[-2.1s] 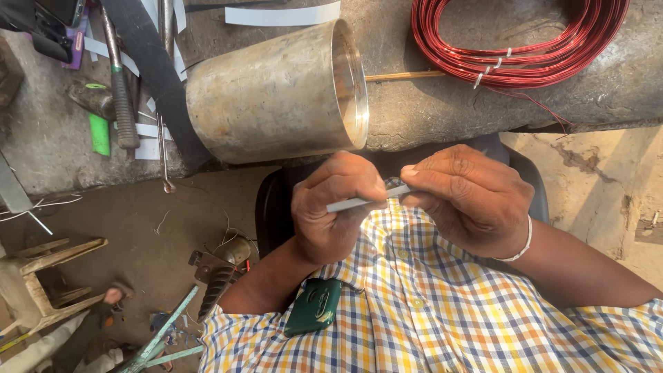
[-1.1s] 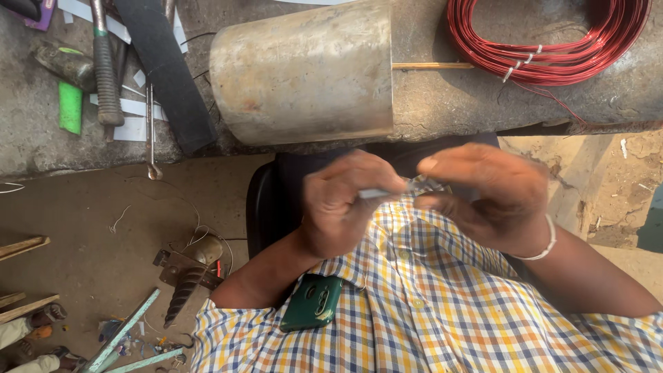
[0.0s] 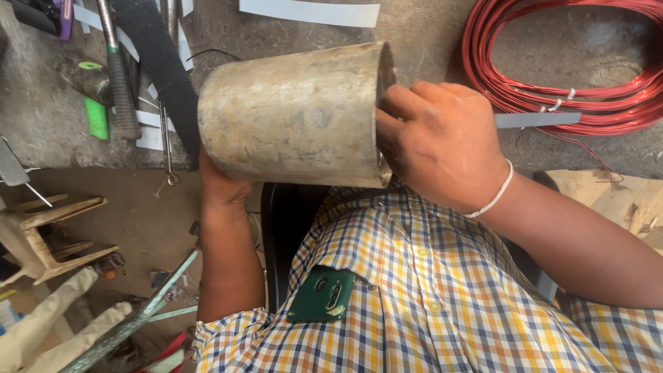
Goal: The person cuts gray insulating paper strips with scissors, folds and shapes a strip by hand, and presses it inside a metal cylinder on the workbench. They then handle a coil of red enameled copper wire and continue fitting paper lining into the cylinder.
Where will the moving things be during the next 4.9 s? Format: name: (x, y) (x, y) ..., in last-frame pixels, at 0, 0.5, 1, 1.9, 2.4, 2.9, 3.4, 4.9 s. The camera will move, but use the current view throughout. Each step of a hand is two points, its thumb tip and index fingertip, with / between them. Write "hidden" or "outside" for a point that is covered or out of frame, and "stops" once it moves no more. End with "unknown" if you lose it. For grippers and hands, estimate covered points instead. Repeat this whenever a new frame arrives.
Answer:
left hand: (247, 143)/(228, 101) (276, 79)/(275, 63) (250, 27)/(253, 27) outside outside/(293, 1) (230, 97)/(229, 87) (207, 117)/(202, 107) (184, 140)/(184, 107)
right hand: (390, 141)/(380, 123) (400, 87)/(384, 52) (243, 64)/(223, 31) (198, 103)/(180, 78) (210, 100)/(192, 70) (298, 60)/(299, 7) (312, 56)/(328, 0) (358, 90)/(390, 46)

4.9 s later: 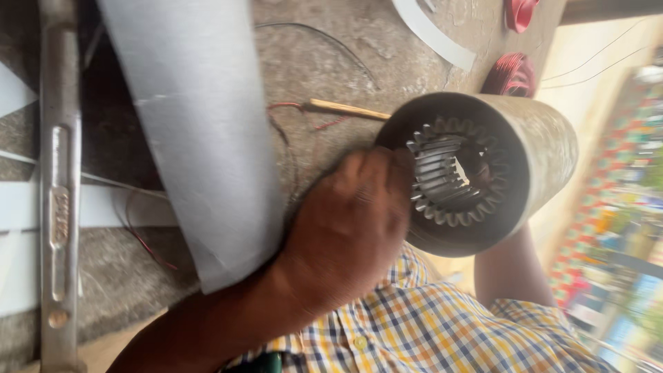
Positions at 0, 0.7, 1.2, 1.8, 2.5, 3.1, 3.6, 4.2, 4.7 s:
narrow folded gray paper strip: hidden hidden hidden (514, 172) (501, 285) (536, 285) (564, 266) outside outside
red-handled scissors: (521, 10) (521, 10) (521, 10) (521, 10) (521, 10) (521, 10) outside (598, 220) (515, 313)
left hand: (395, 197)/(397, 159) (425, 183)/(411, 148) (389, 179)/(368, 149) (467, 237)/(448, 214) (509, 296)/(493, 270) (528, 295)/(509, 276) (547, 321)/(520, 296) outside (609, 353)/outside
right hand: (469, 139)/(475, 114) (464, 177)/(473, 151) (472, 172)/(479, 154) (514, 188)/(528, 183) (513, 280)/(530, 278) (559, 283)/(572, 281) (501, 31)/(510, 7) (625, 278)/(581, 224) outside/(461, 315)

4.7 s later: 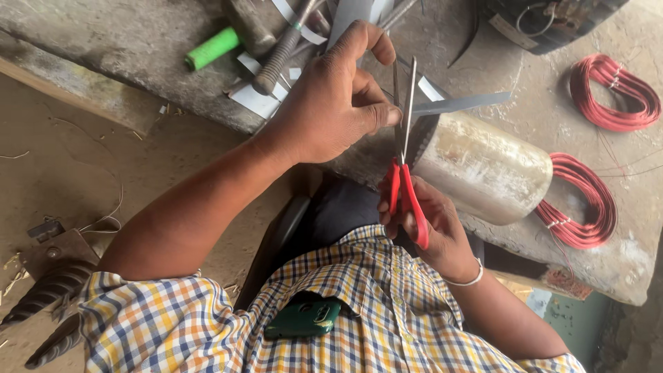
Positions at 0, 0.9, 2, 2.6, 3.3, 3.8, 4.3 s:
narrow folded gray paper strip: (440, 106) (300, 129) (291, 156) (289, 149) (287, 142) (278, 159) (282, 200)
wide gray insulating paper sheet: (350, 16) (350, 16) (326, 110) (310, 109) (306, 108) (320, 106) (339, 116)
red-handled scissors: (403, 166) (411, 188) (329, 160) (289, 152) (344, 182) (338, 195) (336, 209)
left hand: (397, 113)/(386, 61) (291, 149)/(294, 138) (293, 170)/(271, 155) (266, 153)/(255, 140) (274, 143)/(265, 137) (272, 150)/(245, 118) (283, 158)/(280, 130)
right hand: (408, 221)/(383, 185) (414, 231)/(394, 212) (329, 207)/(325, 165) (295, 188)/(303, 144) (365, 215)/(344, 201) (370, 219)/(339, 221) (363, 227)/(346, 239)

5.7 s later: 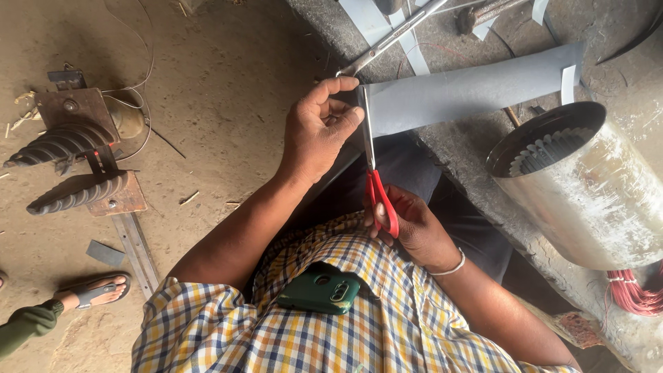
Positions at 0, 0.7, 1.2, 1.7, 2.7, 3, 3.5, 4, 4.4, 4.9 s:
narrow folded gray paper strip: hidden hidden (350, 174) (356, 148) (366, 96) (361, 91) (352, 95) (335, 105) stops
wide gray insulating paper sheet: (471, 90) (467, 85) (467, 85) (467, 85) (444, 72) (438, 73) (422, 78) (406, 95) (408, 95) (411, 93)
red-handled scissors: (373, 171) (396, 163) (401, 157) (402, 116) (417, 190) (407, 191) (388, 181) (364, 163) stops
left hand: (361, 111)/(356, 82) (312, 82)/(309, 61) (309, 99)/(318, 92) (372, 117)/(375, 113) (345, 95)/(342, 93) (341, 93)/(337, 96) (329, 97)/(327, 101) (309, 105)/(307, 110) stops
right hand: (376, 208)/(366, 204) (387, 205)/(380, 186) (365, 199)/(383, 178) (428, 130)/(426, 119) (425, 230)/(396, 215) (415, 230)/(389, 218) (392, 216)/(372, 210) (371, 201)/(346, 200) (365, 205)/(350, 206) (365, 204)/(352, 205)

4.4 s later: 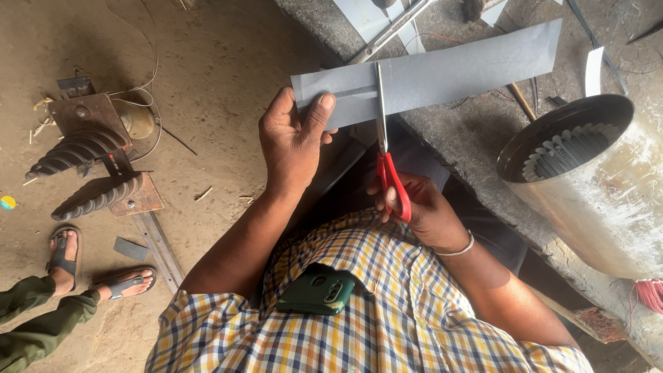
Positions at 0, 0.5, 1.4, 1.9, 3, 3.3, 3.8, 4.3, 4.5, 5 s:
narrow folded gray paper strip: (350, 93) (352, 93) (351, 94) (355, 90) (395, 24) (472, 11) (478, 28) stops
wide gray insulating paper sheet: (429, 79) (432, 76) (423, 79) (473, 51) stops
red-handled scissors: (384, 152) (384, 153) (385, 126) (407, 153) (397, 95) (394, 104) stops
small gray paper rectangle: hidden hidden hidden (351, 75) (375, 69) stops
red copper wire coil: (650, 295) (650, 295) (650, 295) (650, 295) (650, 295) (650, 295) (650, 295) outside outside outside
left hand: (329, 99)/(325, 102) (329, 97)/(327, 100) (324, 93)/(322, 95) (335, 84)/(335, 63) (370, 6)/outside outside (557, 331)/(603, 341) (587, 261)/(593, 256) outside outside
right hand: (386, 192)/(371, 193) (386, 191)/(372, 192) (406, 162)/(369, 168) (396, 211)/(378, 177) (377, 152)/(391, 126) (385, 233)/(394, 213) (516, 335)/(524, 327) (547, 345)/(551, 341) (562, 291)/(601, 286) (599, 319)/(622, 307)

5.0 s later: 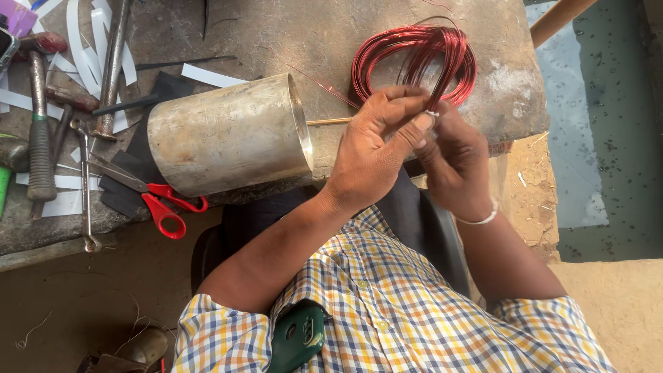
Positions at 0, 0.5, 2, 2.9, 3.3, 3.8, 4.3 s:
red copper wire coil: (433, 73) (403, 98) (325, 67) (548, 134) hidden (577, 219) (423, 209)
left hand: (424, 115)/(437, 98) (408, 121)/(410, 129) (287, 115)/(329, 124) (396, 149)/(398, 136) (426, 167)/(418, 153) (416, 168)/(430, 159) (387, 164)/(389, 155)
right hand: (411, 142)/(411, 115) (393, 140)/(394, 120) (433, 167)/(456, 143) (560, 164)/(662, 18) (504, 224)/(602, 122) (486, 234)/(543, 123) (399, 238)/(423, 164)

